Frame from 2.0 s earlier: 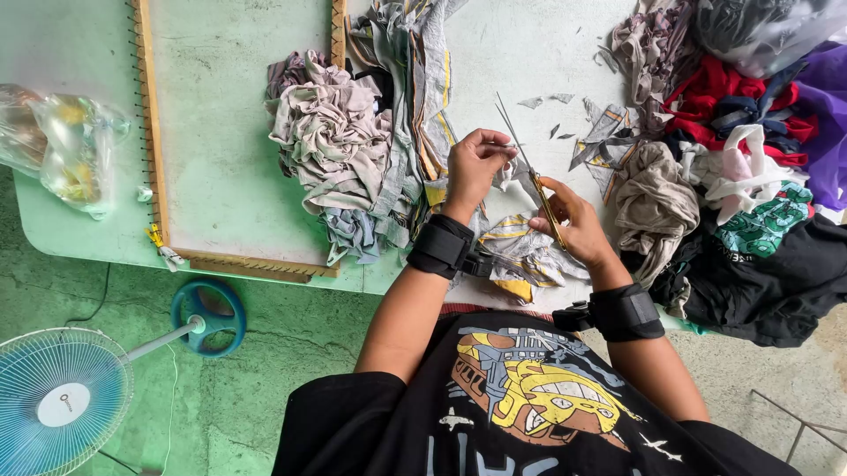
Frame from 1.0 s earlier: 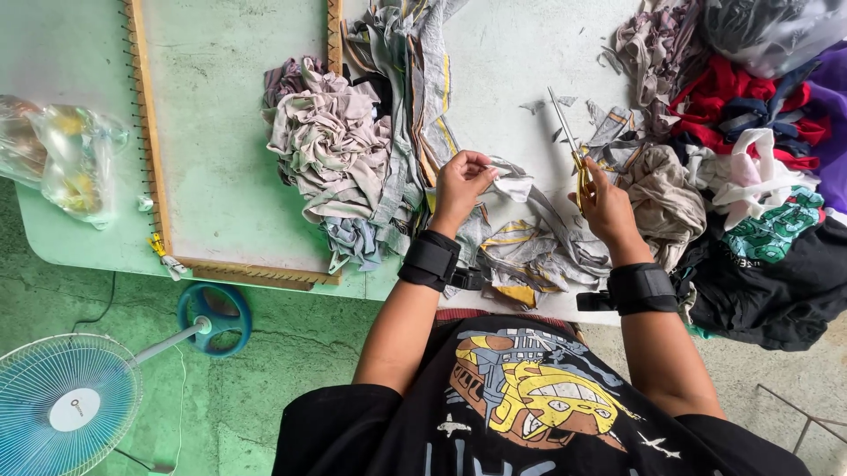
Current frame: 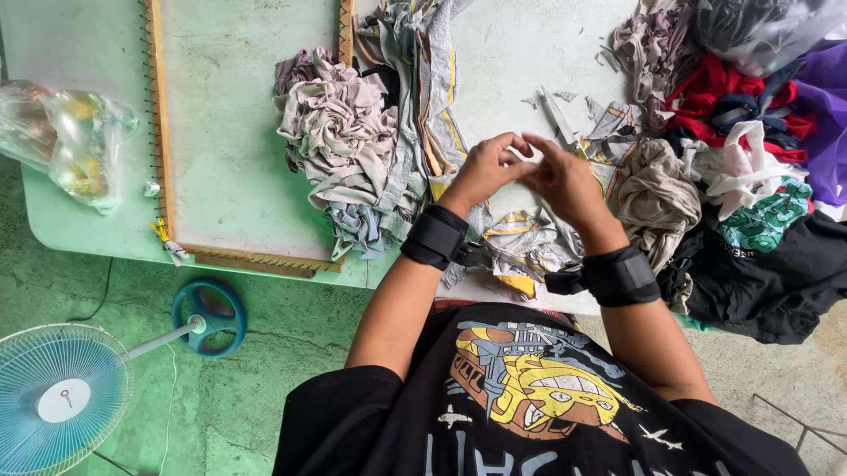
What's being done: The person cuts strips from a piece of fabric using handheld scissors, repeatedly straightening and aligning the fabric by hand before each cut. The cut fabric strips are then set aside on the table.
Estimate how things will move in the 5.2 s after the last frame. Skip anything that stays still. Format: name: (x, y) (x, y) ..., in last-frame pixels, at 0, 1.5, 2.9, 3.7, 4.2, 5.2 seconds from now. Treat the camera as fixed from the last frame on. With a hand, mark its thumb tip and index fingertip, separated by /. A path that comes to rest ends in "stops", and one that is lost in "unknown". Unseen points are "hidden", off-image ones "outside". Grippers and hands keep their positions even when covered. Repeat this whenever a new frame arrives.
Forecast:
grey fabric strip with yellow stripes: (527, 159) (529, 162) (494, 178) (509, 150) (473, 156) (535, 167)
left hand: (534, 166)/(529, 155) (437, 153)/(424, 167) (491, 179)/(498, 176) (468, 136)/(463, 145) (405, 93)/(412, 104) (519, 199)/(523, 193)
right hand: (520, 179)/(525, 139) (637, 170)/(628, 171) (523, 224)/(530, 194) (567, 166)/(563, 164) (531, 210)/(534, 221) (562, 119)/(560, 114)

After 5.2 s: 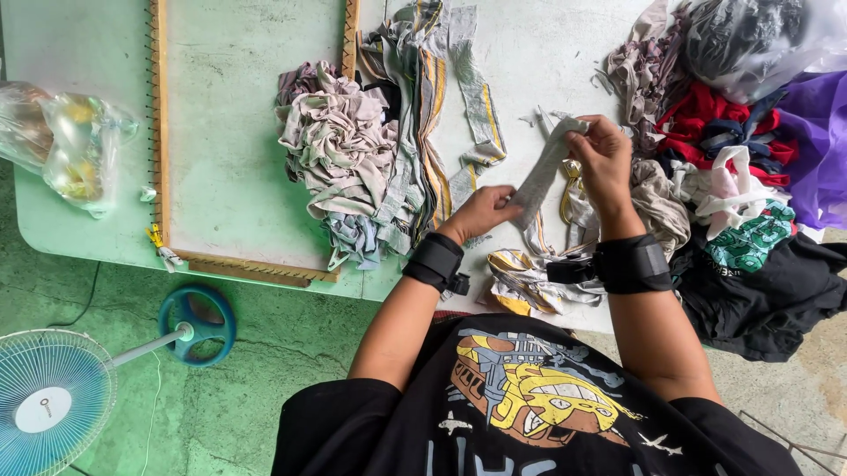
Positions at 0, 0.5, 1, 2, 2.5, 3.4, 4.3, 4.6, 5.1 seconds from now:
gold-handled scissors: (572, 172) (572, 172) (572, 172) (572, 172) (572, 172) (572, 172) (578, 142) (567, 157) (553, 184)
grey fabric strip with yellow stripes: (540, 178) (537, 191) (529, 174) (534, 191) (529, 144) (496, 144) (497, 139) (498, 137) (514, 138)
left hand: (523, 210)/(526, 203) (498, 232)/(497, 232) (496, 213)/(491, 201) (519, 194)/(508, 150) (532, 138)/(529, 135) (501, 125)/(494, 128) (496, 121)/(497, 118) (500, 114)/(501, 113) (508, 112)/(511, 112)
right hand: (569, 133)/(566, 127) (585, 130)/(583, 127) (603, 134)/(592, 120) (545, 141)/(546, 141) (587, 164)/(589, 164) (588, 201)/(599, 195) (570, 207)/(579, 183) (571, 212)/(580, 175) (536, 225)/(548, 172)

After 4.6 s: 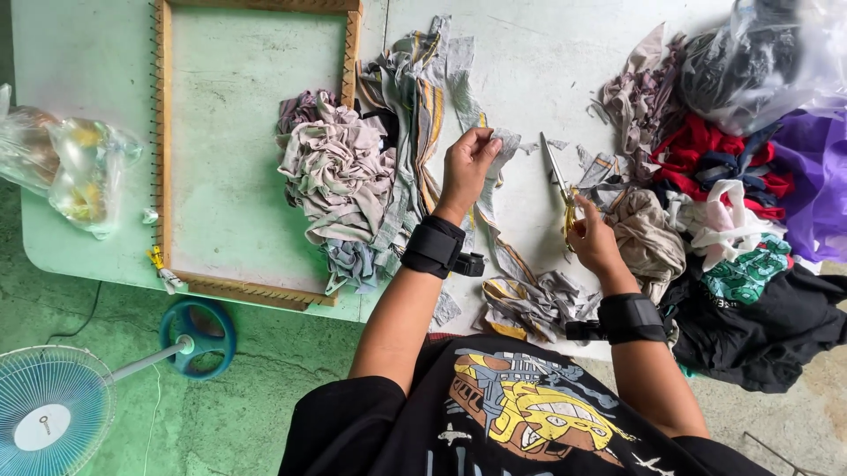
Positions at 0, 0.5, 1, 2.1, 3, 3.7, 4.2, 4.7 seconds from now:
gold-handled scissors: (564, 190) (546, 215) (552, 216) (556, 202) (581, 169) (565, 152) (575, 133) (595, 87)
grey fabric strip with yellow stripes: (498, 161) (513, 163) (511, 168) (524, 177) (483, 196) (498, 190) (501, 192) (530, 159)
left hand: (500, 140)/(500, 139) (507, 138)/(510, 138) (508, 147)/(510, 148) (522, 152)/(523, 157) (516, 233)/(513, 227) (492, 172)/(491, 169) (500, 123)/(487, 121) (528, 149)/(530, 143)
right hand: (571, 233)/(578, 197) (536, 247)/(547, 196) (536, 239)/(551, 188) (535, 235)/(552, 197) (564, 202)/(587, 171) (553, 211)/(576, 182) (555, 214)/(579, 187) (560, 169)/(578, 138)

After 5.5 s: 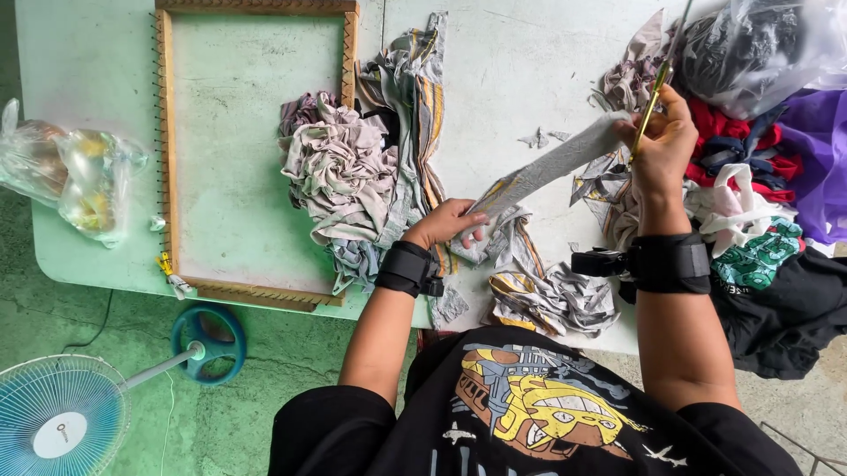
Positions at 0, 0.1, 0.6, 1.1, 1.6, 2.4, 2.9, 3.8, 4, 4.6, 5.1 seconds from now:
gold-handled scissors: (662, 77) (675, 74) (543, 115) (567, 103) (540, 118) (548, 185) (547, 178) (549, 176) (549, 175) (568, 174) (564, 179)
grey fabric strip with yellow stripes: (545, 168) (548, 173) (522, 190) (520, 180) (504, 172) (520, 148) (525, 150) (525, 155) (528, 155) (496, 215) (487, 196)
left hand: (485, 219)/(489, 221) (478, 222)/(484, 231) (516, 194)/(511, 143) (507, 216)/(506, 202) (505, 197)/(488, 141) (526, 121)/(524, 122) (528, 127)/(527, 132) (527, 130)/(529, 131) (530, 129)/(531, 133) (500, 181)/(495, 191) (487, 170)/(477, 165)
right hand: (613, 120)/(652, 83) (624, 121)/(662, 84) (533, 166)/(549, 120) (543, 150)/(569, 110) (527, 167)/(545, 128) (537, 230)/(550, 191) (532, 224)/(549, 187) (533, 219)/(556, 184) (534, 220)/(557, 186) (548, 210)/(563, 186) (545, 213)/(561, 192)

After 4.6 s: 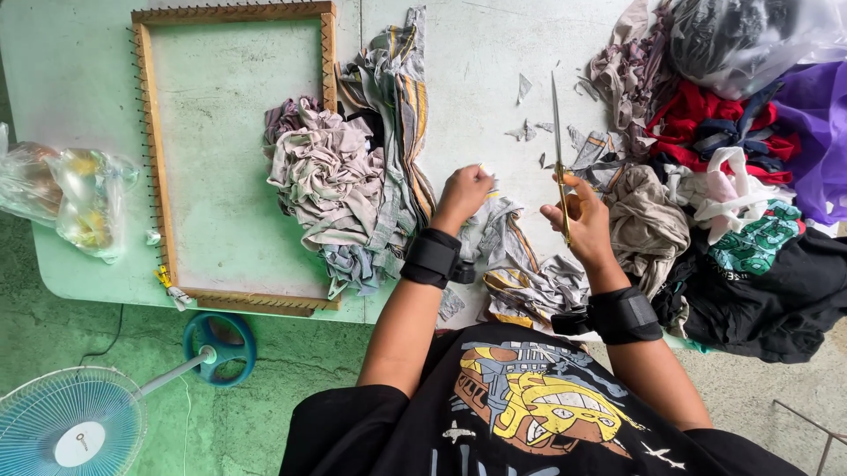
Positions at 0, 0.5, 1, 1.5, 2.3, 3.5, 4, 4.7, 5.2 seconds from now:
gold-handled scissors: (559, 168) (556, 172) (554, 172) (525, 143) (509, 174) (553, 142) (552, 121) (553, 111) (597, 84)
grey fabric strip with yellow stripes: (490, 212) (480, 193) (476, 176) (501, 176) (492, 201) (502, 179) (515, 186) (514, 187) (530, 186)
left hand: (492, 177)/(488, 187) (479, 166)/(468, 161) (478, 140)/(470, 145) (483, 182)/(482, 165) (492, 162)/(493, 171) (509, 176)/(500, 150) (521, 177)/(519, 154) (515, 166)/(518, 161) (506, 235)/(507, 234)
right hand: (540, 206)/(555, 180) (537, 209)/(554, 186) (536, 206)/(556, 182) (504, 189)/(528, 152) (495, 219)/(507, 180) (522, 184)/(552, 149) (525, 162)/(545, 130) (525, 160)/(548, 116) (558, 129)/(588, 89)

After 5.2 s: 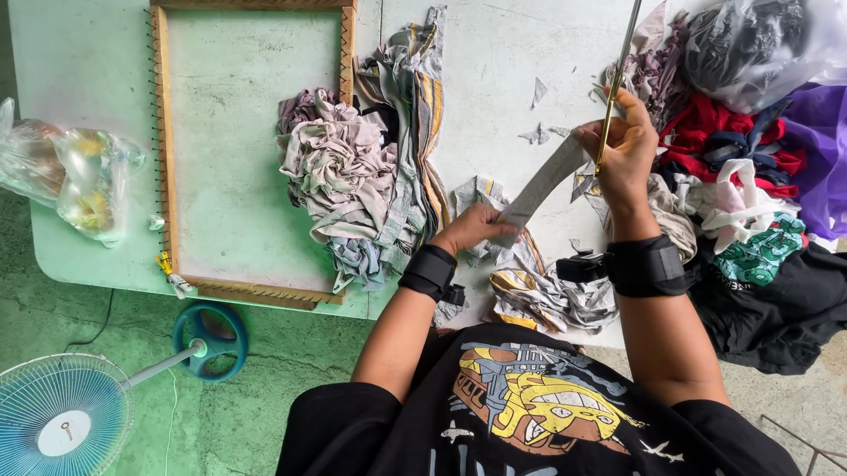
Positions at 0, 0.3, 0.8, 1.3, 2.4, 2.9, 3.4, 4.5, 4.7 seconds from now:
gold-handled scissors: (615, 85) (570, 115) (581, 123) (544, 185) (542, 186) (541, 182) (542, 184) (554, 181) (554, 181)
grey fabric strip with yellow stripes: (543, 185) (528, 190) (520, 167) (519, 162) (510, 164) (515, 171) (517, 171) (493, 192) (506, 195)
left hand: (516, 234)/(515, 233) (517, 229)/(507, 187) (522, 146)/(522, 145) (519, 130)/(520, 137) (508, 134)/(507, 131) (514, 142)/(515, 143) (517, 139)/(518, 141) (486, 149)/(489, 150) (510, 162)/(513, 162)
right hand: (575, 128)/(606, 90) (543, 157)/(562, 121) (550, 165)/(571, 129) (534, 228)/(547, 191) (533, 230)/(551, 195) (529, 227)/(549, 192) (531, 225)/(551, 191) (561, 221)/(561, 186) (551, 199)/(557, 175)

